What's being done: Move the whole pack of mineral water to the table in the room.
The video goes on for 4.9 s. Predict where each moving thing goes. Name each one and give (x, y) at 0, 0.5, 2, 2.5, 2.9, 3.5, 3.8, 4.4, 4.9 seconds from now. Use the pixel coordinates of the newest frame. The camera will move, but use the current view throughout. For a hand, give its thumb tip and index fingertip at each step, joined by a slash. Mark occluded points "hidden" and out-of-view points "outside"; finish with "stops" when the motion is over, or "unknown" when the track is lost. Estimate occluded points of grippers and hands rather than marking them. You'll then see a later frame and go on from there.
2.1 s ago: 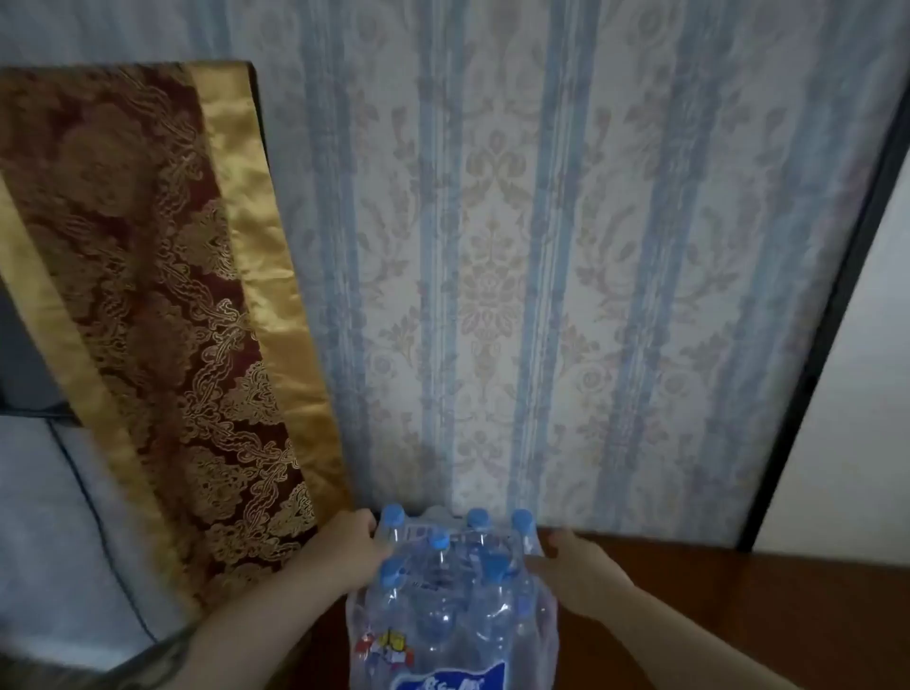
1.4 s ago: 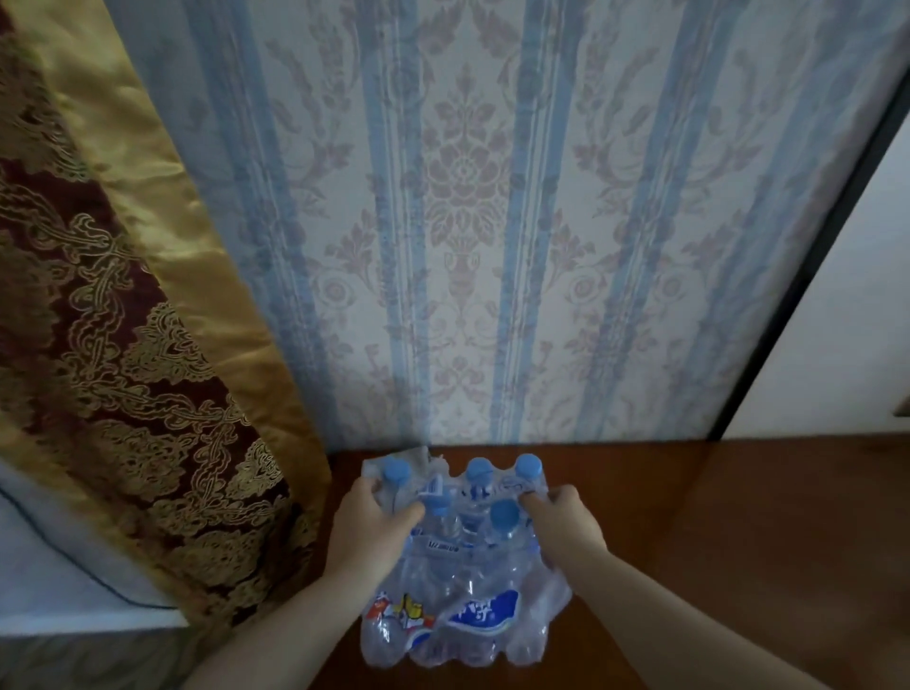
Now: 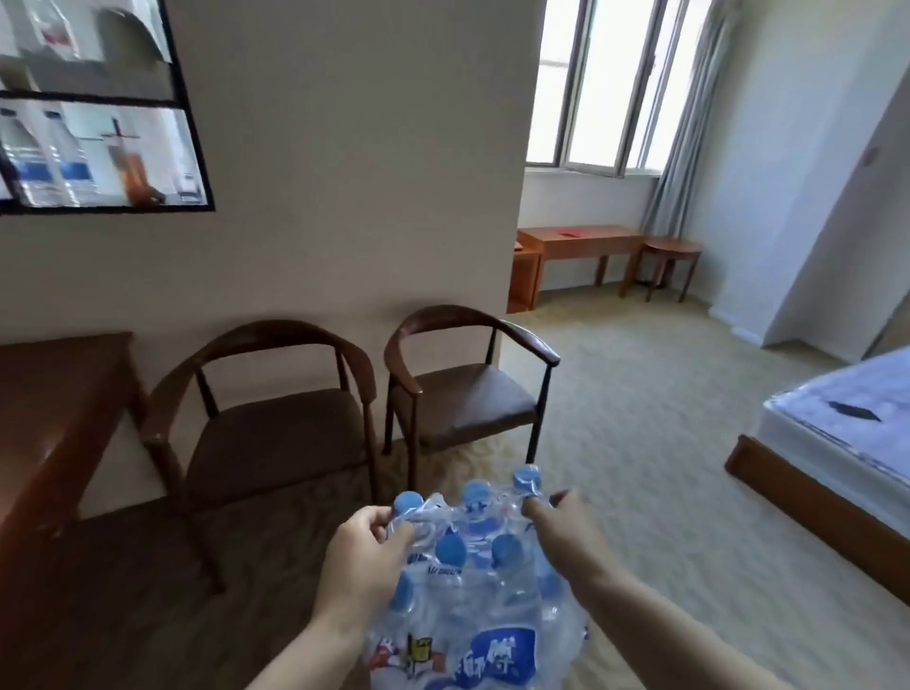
shrink-wrapped pack of water bottles: (475, 598) (579, 507) (692, 333) (674, 303) (650, 278) (612, 254) (583, 245) (549, 234) (512, 225)
left hand: (413, 525)/(408, 529) (569, 419)/(560, 415) (678, 296)/(671, 298) (658, 276)/(652, 278) (637, 255)/(634, 254) (596, 238)/(593, 239) (570, 232)/(566, 232) (538, 223)/(533, 224) (501, 217)/(497, 217)
right hand: (523, 498)/(539, 508) (648, 451)/(660, 468) (719, 306)/(729, 315) (691, 281)/(695, 286) (665, 261)/(669, 266) (616, 240)/(617, 244) (590, 235)/(591, 240) (552, 226)/(553, 230) (515, 218)/(516, 222)

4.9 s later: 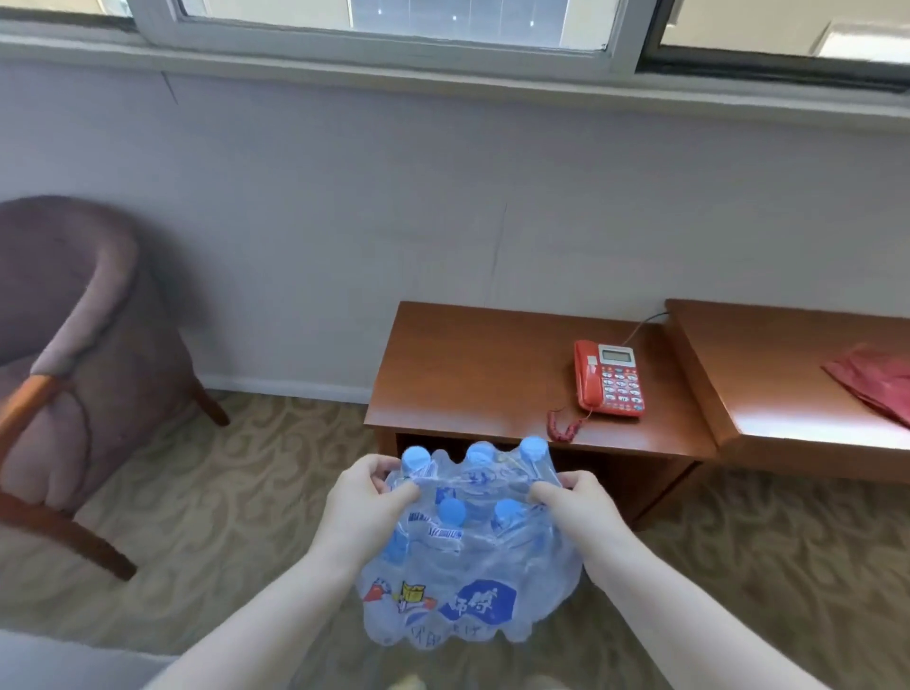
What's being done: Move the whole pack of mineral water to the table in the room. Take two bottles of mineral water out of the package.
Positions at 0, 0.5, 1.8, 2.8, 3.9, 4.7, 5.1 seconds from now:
shrink-wrapped pack of water bottles: (469, 549) (452, 375) (448, 316) (444, 312) stops
left hand: (413, 480)/(405, 458) (417, 327)/(410, 318) (428, 296)/(404, 291) (428, 297)/(394, 296) (433, 294)/(432, 302) (422, 304)/(422, 307) (418, 298)/(418, 301)
right hand: (524, 492)/(540, 484) (493, 339)/(508, 342) (482, 306)/(493, 314) (473, 306)/(485, 309) (461, 299)/(467, 301) (459, 308)/(468, 310) (456, 308)/(469, 310)

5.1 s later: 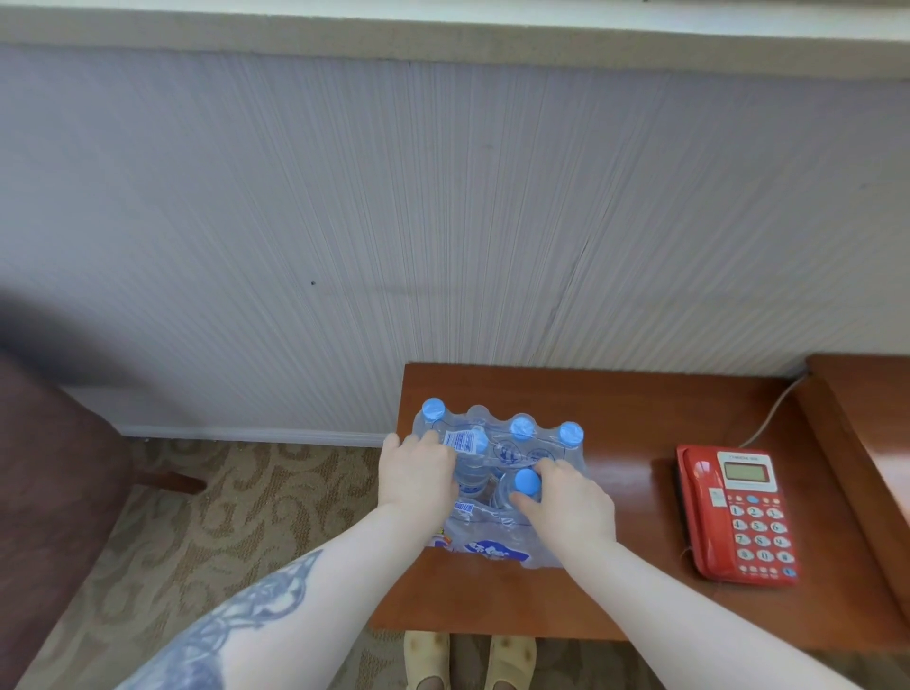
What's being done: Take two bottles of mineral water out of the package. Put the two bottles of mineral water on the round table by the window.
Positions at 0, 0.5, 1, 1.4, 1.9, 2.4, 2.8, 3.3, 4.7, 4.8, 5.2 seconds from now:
water bottle with blue cap: (469, 484) (476, 492) (475, 493) (474, 493) (473, 494) (476, 472) (485, 433) (640, 407) hidden hidden hidden
water bottle with blue cap: (516, 492) (512, 495) (516, 501) (510, 500) (517, 493) (529, 481) (558, 447) (729, 471) hidden hidden hidden
left hand: (445, 467)/(445, 462) (430, 476)/(436, 476) (422, 475)/(413, 471) (451, 486)/(444, 453) (483, 483)/(461, 461) (510, 426)/(469, 415) (533, 348)/(470, 349) (790, 308)/(673, 287) unknown
right hand: (514, 482)/(537, 481) (506, 486)/(533, 470) (506, 487)/(531, 461) (504, 487)/(526, 458) (509, 476)/(535, 465) (530, 449)/(562, 443) (557, 397)/(625, 403) (793, 393)/(905, 435) unknown

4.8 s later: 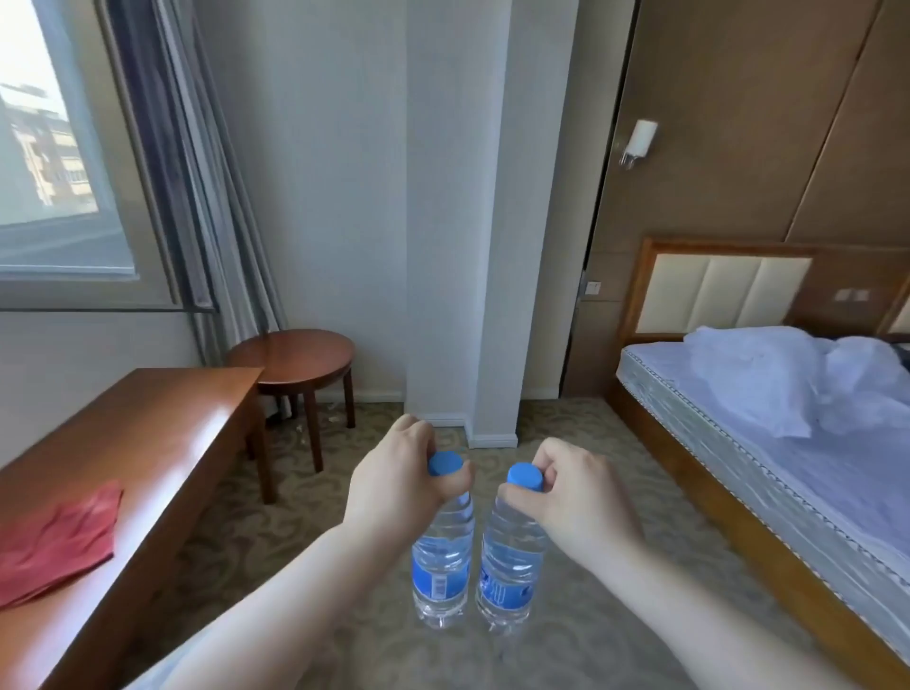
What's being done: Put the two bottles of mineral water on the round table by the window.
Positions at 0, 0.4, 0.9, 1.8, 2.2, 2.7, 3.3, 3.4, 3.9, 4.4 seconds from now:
water bottle with blue cap: (442, 548) (495, 406) (479, 337) (428, 272) (391, 266) (357, 260) (301, 268) (295, 269) (274, 283) (251, 302)
water bottle with blue cap: (512, 555) (536, 404) (512, 333) (444, 270) (408, 261) (368, 256) (310, 260) (304, 262) (280, 279) (254, 297)
left hand: (472, 463)/(423, 470) (507, 352)/(476, 356) (489, 302)/(470, 303) (427, 255)/(416, 255) (394, 250)/(384, 249) (354, 244)/(345, 244) (294, 255)/(287, 256) (288, 260)/(282, 259) (261, 276)/(259, 274) (241, 297)/(238, 296)
right hand: (500, 491)/(540, 491) (526, 360)/(550, 361) (505, 302)/(520, 303) (436, 255)/(445, 253) (404, 246)/(413, 246) (361, 245)/(368, 243) (303, 252)/(307, 250) (296, 255)/(300, 253) (271, 274)/(272, 272) (248, 292)/(247, 291)

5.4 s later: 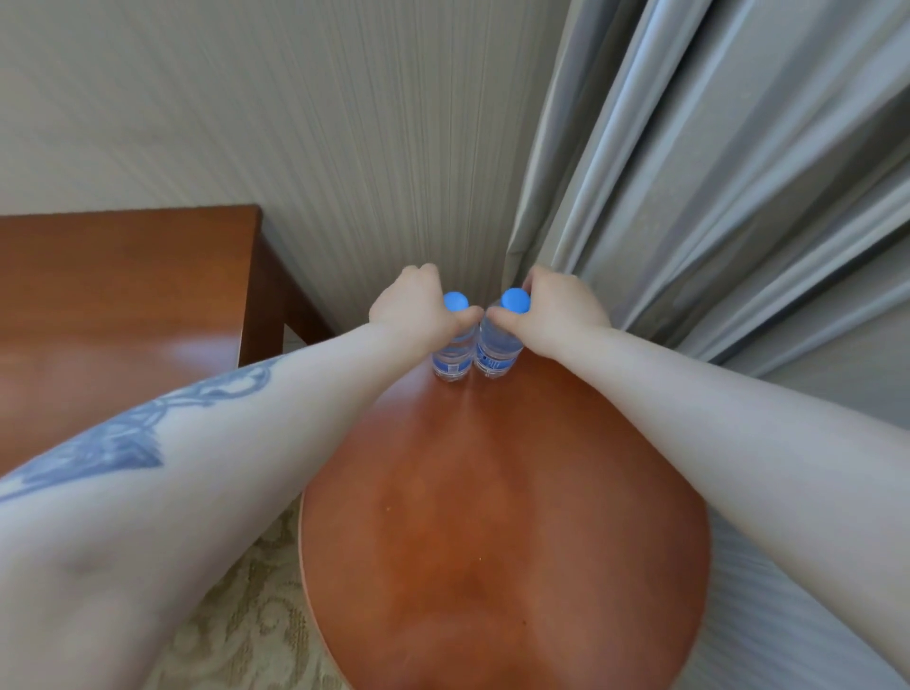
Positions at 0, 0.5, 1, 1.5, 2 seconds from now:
left hand: (480, 308)/(434, 298) (471, 319)/(447, 302) (471, 319)/(451, 280) (474, 315)/(455, 291) (472, 317)/(463, 286)
right hand: (491, 310)/(529, 295) (495, 314)/(523, 304) (498, 317)/(511, 292) (499, 320)/(521, 307) (507, 323)/(523, 303)

